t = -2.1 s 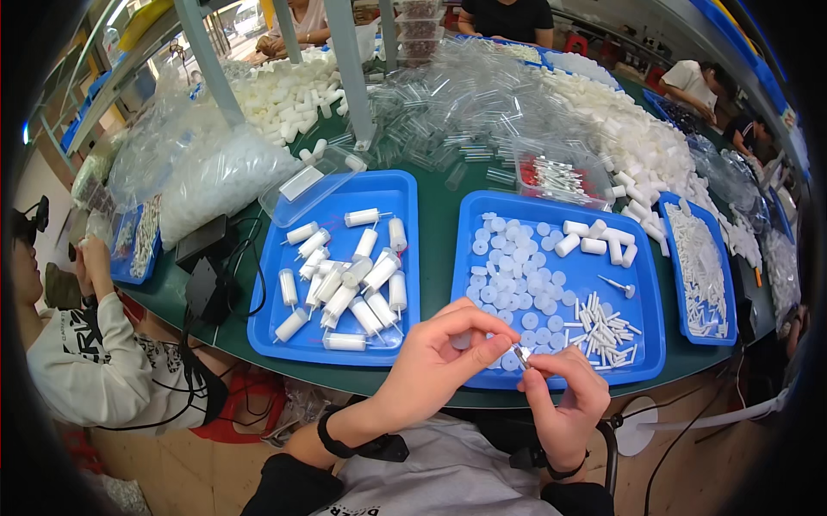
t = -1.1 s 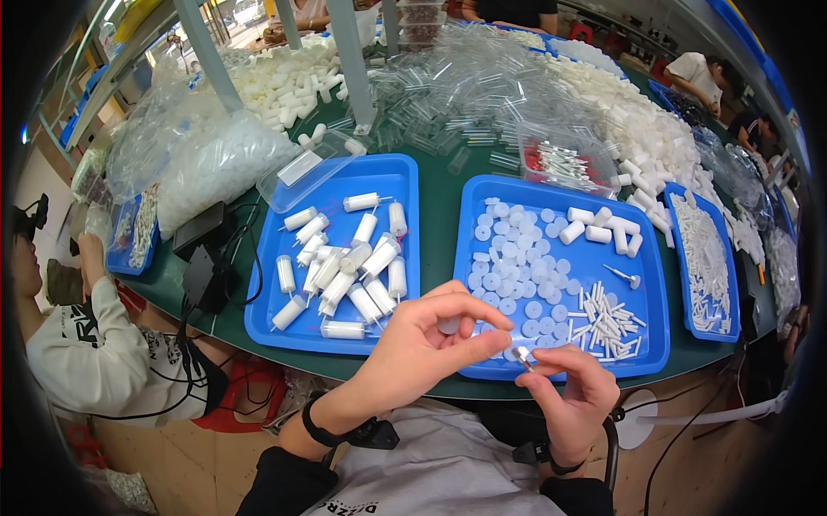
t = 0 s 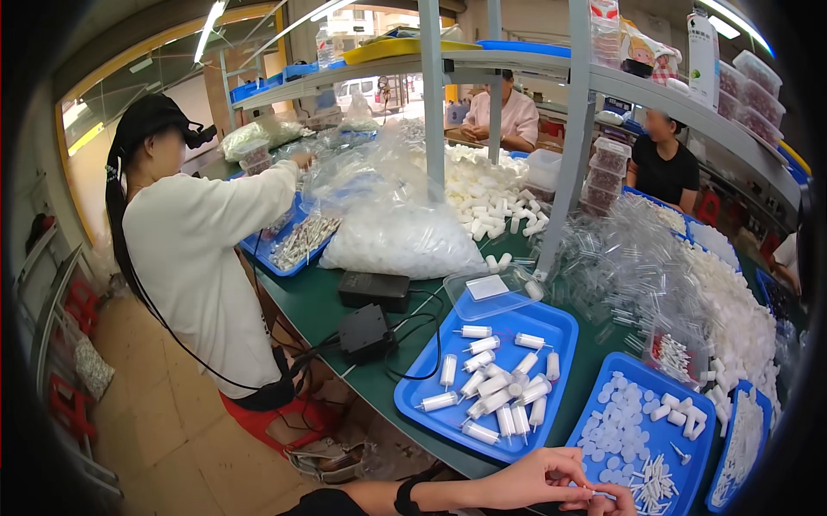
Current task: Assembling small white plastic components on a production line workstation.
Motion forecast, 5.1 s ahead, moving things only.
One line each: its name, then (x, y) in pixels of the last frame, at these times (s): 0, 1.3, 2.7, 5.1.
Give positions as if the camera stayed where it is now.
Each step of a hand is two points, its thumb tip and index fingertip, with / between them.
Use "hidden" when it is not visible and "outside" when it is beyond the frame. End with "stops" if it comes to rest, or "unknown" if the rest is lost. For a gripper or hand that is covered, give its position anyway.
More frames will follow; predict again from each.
translucent plastic disc cap: hidden (532, 443) (548, 433) (570, 454)
metal pin with white collar and red wire: (594, 491) (573, 460) (589, 466) (573, 465)
left hand: (580, 495)/(583, 490) (563, 462)/(572, 447) (547, 434)/(564, 399) (559, 455)/(577, 439)
right hand: (594, 494)/(595, 484) (563, 474)/(563, 453) (582, 468)/(583, 460) (567, 468)/(576, 457)

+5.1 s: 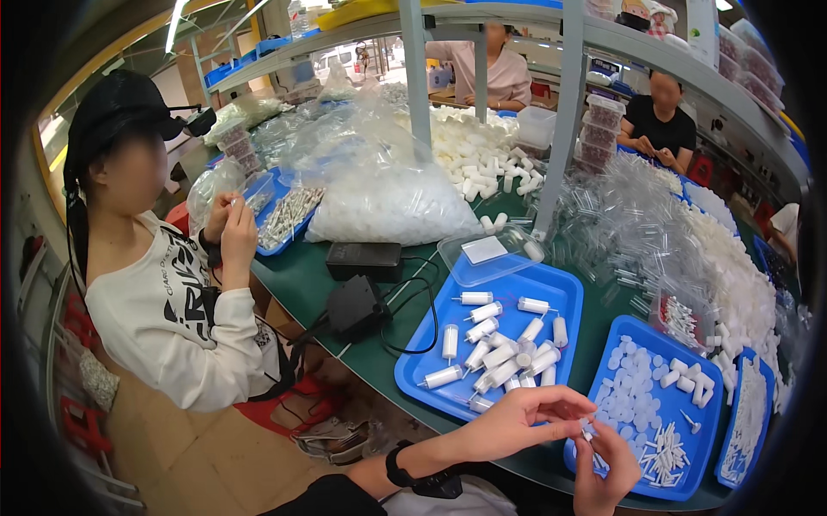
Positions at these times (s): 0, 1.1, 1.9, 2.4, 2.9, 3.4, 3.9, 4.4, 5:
translucent plastic disc cap: (585, 426) (591, 465) (575, 448) (573, 450) (568, 434) (566, 437) (568, 428) (557, 423) (558, 426)
metal pin with white collar and red wire: (589, 437) (600, 466) (585, 451) (581, 453) (582, 438) (583, 435) (583, 431) (572, 429) (567, 436)
thin white sleeve tube: hidden hidden hidden hidden hidden hidden hidden (681, 447) (594, 457)
left hand: (575, 427)/(591, 409) (579, 473)/(594, 452) (559, 461)/(582, 434) (562, 460)/(583, 436) (558, 452)/(578, 409) (559, 451)/(572, 422) (561, 445)/(574, 410) (561, 438)/(571, 407) (561, 442)/(576, 413)
right hand: (583, 440)/(592, 428) (587, 472)/(591, 462) (580, 457)/(586, 446) (574, 459)/(586, 444) (670, 443)/(678, 431) (680, 445)/(685, 433) (671, 440)/(677, 438) (674, 445)/(679, 444) (591, 465)/(602, 456)

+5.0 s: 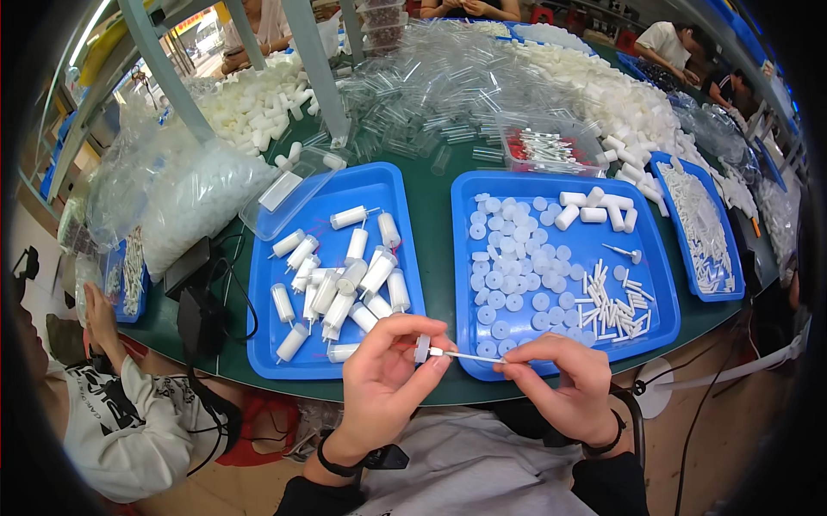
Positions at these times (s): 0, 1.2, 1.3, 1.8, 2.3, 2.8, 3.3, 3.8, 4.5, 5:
translucent plastic disc cap: (423, 350) (459, 360) (482, 361) (517, 331) hidden hidden hidden (534, 333) (484, 351) (495, 347)
metal pin with white collar and red wire: (446, 353) (478, 363) (497, 364) hidden hidden hidden hidden (545, 338) (497, 349) (508, 348)
left hand: (443, 364)/(436, 326) (468, 372)/(471, 340) (482, 378)/(485, 348) (499, 359)/(492, 335) (502, 363)/(492, 341) (497, 360)/(496, 350) (490, 354)/(488, 348) (492, 379)/(487, 324) (476, 371)/(476, 343) (482, 368)/(483, 341)
right hand: (507, 370)/(512, 357) (487, 370)/(496, 358) (500, 372)/(504, 367) (522, 355)/(527, 345) (530, 346)/(530, 340) (546, 339)/(544, 333) (546, 342)/(543, 339) (532, 346)/(536, 340) (496, 363)/(502, 358) (510, 358)/(518, 354)

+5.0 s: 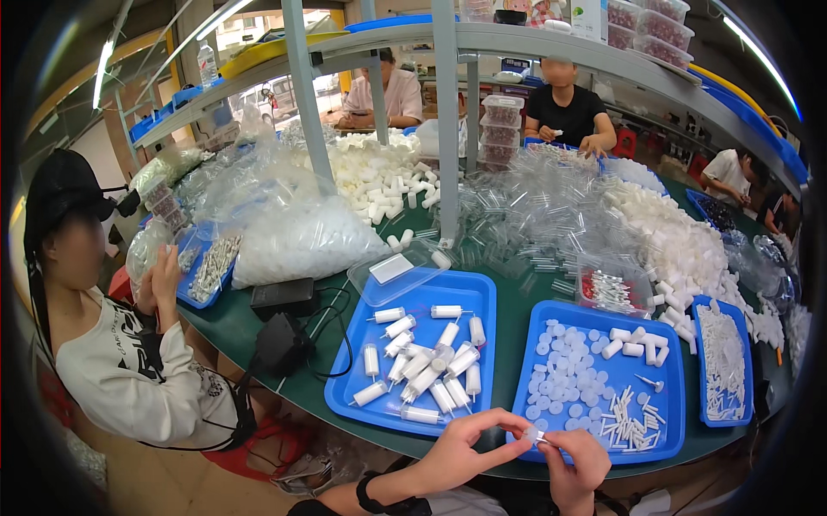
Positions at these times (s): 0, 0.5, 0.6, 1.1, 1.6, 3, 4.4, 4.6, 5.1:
translucent plastic disc cap: (531, 436) (541, 434) (540, 438) (539, 441) (534, 447) (655, 399) stops
metal pin with white collar and red wire: (541, 439) (554, 438) (553, 441) (554, 446) (549, 451) (659, 409) stops
thin white sleeve tube: hidden (563, 443) (563, 445) (563, 450) (559, 455) hidden (662, 416) stops
metal pin with white collar and red wire: hidden hidden hidden hidden hidden hidden (647, 285) (644, 373) (647, 423)
left hand: (524, 445)/(528, 426) (530, 446)/(538, 424) (530, 450)/(539, 427) (526, 442)/(534, 424) (516, 441)/(515, 437) (524, 435)/(534, 422) (548, 426)/(545, 416) (561, 428)/(551, 418) (563, 434)/(561, 413)
right hand: (545, 443)/(553, 439) (561, 444)/(571, 436) (564, 448)/(574, 442) (559, 452)/(568, 446) (555, 458)/(565, 451) (666, 416)/(676, 406) (665, 297)/(665, 293) (662, 381)/(664, 367) (646, 431)/(654, 418)

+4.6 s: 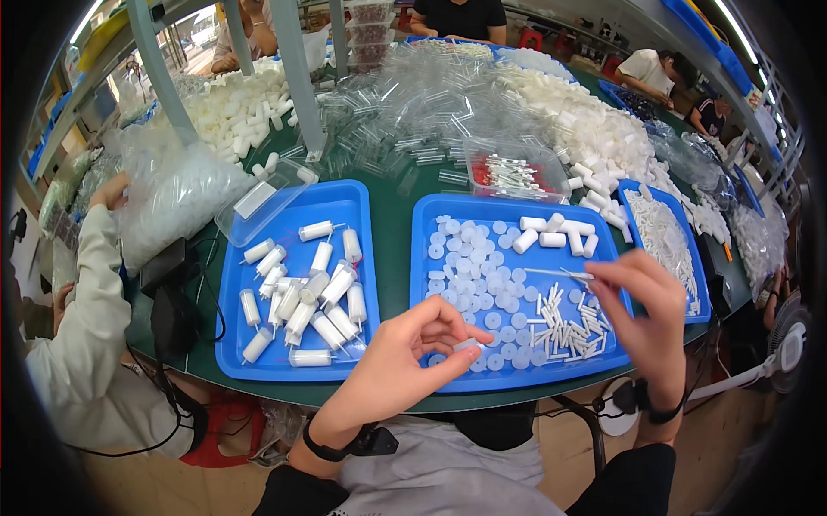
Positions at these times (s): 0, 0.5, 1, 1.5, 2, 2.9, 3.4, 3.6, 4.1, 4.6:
translucent plastic disc cap: (467, 346) (476, 342) (488, 345) (503, 362) (507, 375) (506, 390) (511, 404) (510, 404) (503, 399) (501, 405)
metal pin with white collar and red wire: (575, 275) (592, 334) (568, 356) (527, 366) (518, 378) (520, 391) (524, 409) (526, 406) (518, 399) (513, 400)
left hand: (477, 355)/(461, 343) (485, 360)/(476, 334) (490, 366)/(484, 335) (502, 380)/(501, 346) (502, 396)/(504, 364) (497, 404)/(506, 376) (502, 415)/(515, 384) (503, 418)/(513, 390) (495, 414)/(503, 389) (493, 420)/(499, 394)
right hand: (602, 284)/(601, 267) (594, 344)/(601, 329) (576, 354)/(584, 341) (533, 385)/(533, 364) (525, 389)/(529, 373) (522, 397)/(527, 380) (522, 413)/(530, 393) (519, 411)/(531, 394) (509, 405)/(523, 392) (502, 407)/(510, 398)

